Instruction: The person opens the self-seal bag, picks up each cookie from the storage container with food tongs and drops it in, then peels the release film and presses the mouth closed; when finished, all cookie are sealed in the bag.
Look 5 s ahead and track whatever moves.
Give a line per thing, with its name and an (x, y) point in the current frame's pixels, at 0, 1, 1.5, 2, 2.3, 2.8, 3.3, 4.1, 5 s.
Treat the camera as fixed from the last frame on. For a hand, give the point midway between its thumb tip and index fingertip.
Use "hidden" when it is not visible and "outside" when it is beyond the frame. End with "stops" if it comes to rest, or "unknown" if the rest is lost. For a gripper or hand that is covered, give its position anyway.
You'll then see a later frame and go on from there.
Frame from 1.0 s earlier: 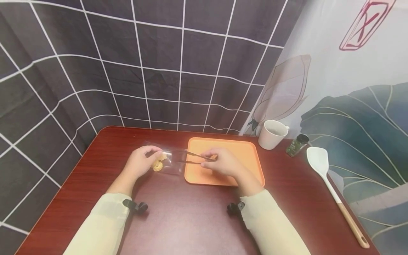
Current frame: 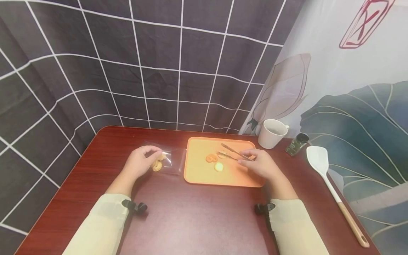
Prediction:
metal food tongs: (237, 155) (237, 158) (238, 157) (229, 157) (216, 160) (199, 159) (188, 157) (185, 157) (214, 156)
round yellow cookie: (222, 154) (222, 154) (222, 153) (212, 152) (199, 158) (182, 158) (173, 155) stops
right hand: (242, 159) (244, 161) (244, 160) (235, 161) (222, 164) (205, 162) (195, 159) (192, 159) (220, 159)

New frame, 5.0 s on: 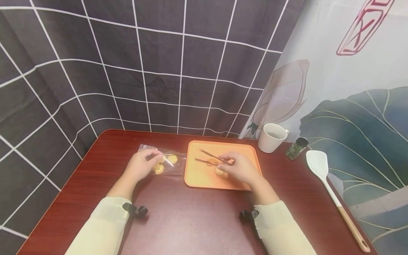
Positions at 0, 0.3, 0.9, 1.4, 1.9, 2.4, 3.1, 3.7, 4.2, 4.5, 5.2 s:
metal food tongs: (215, 159) (227, 161) (237, 169) (236, 172) (236, 172) (234, 170) (210, 163) (192, 163) (185, 165) (184, 166) (198, 163)
round pale yellow cookie: (219, 171) (219, 171) (219, 171) (219, 171) (220, 169) (217, 167) (193, 162) (176, 162) (168, 167) stops
right hand: (220, 163) (233, 164) (243, 173) (243, 176) (244, 176) (242, 173) (216, 166) (198, 164) (190, 167) (190, 168) (204, 166)

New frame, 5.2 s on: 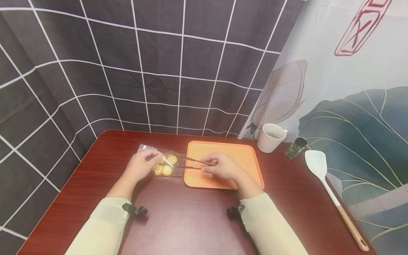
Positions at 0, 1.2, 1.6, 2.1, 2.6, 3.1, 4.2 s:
metal food tongs: (197, 164) (227, 161) (229, 164) (228, 166) (228, 165) (226, 166) (212, 162)
round orange-brown cookie: (211, 162) (211, 162) (211, 162) (209, 162) (209, 162) (208, 163) (196, 163)
right hand: (203, 166) (234, 166) (234, 168) (234, 169) (234, 168) (231, 169) (218, 165)

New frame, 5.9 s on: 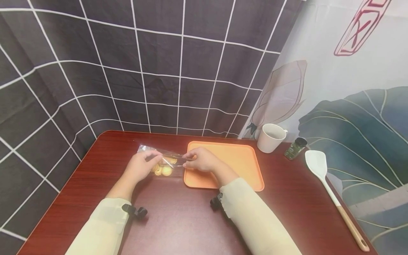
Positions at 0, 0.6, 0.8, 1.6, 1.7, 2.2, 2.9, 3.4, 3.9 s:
metal food tongs: (179, 161) (187, 162) (195, 163) (243, 162) (250, 162) (279, 171) (283, 177) (284, 179) (287, 181)
right hand: (185, 163) (195, 164) (202, 165) (249, 167) (257, 168) (286, 176) (290, 181) (290, 177) (279, 171)

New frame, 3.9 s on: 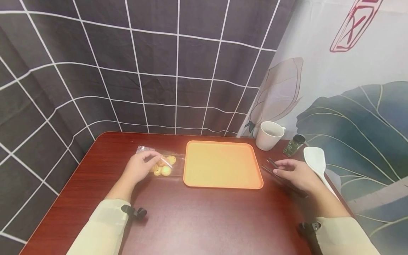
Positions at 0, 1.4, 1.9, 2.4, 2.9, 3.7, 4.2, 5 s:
left hand: (162, 157) (162, 158) (162, 157) (162, 157) (162, 157) (163, 151) (173, 144) (176, 148)
right hand: (277, 169) (198, 154) (185, 153) (183, 155) (182, 151) (179, 146) stops

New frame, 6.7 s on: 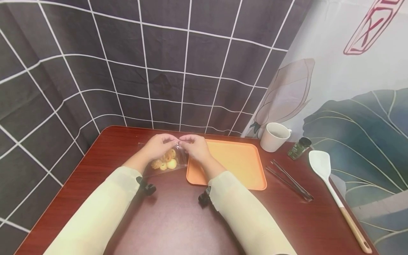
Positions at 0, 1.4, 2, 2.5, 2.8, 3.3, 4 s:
round yellow cookie: (171, 154) (172, 152) (172, 152) (171, 152) (171, 150) (169, 148) (165, 148)
round pale yellow cookie: (171, 164) (176, 161) (176, 161) (177, 160) (176, 158) (177, 154) (173, 152)
left hand: (179, 142) (178, 139) (177, 139) (177, 139) (175, 138) (168, 135) (163, 135)
right hand: (181, 141) (178, 139) (180, 138) (179, 138) (182, 137) (194, 137) (201, 136)

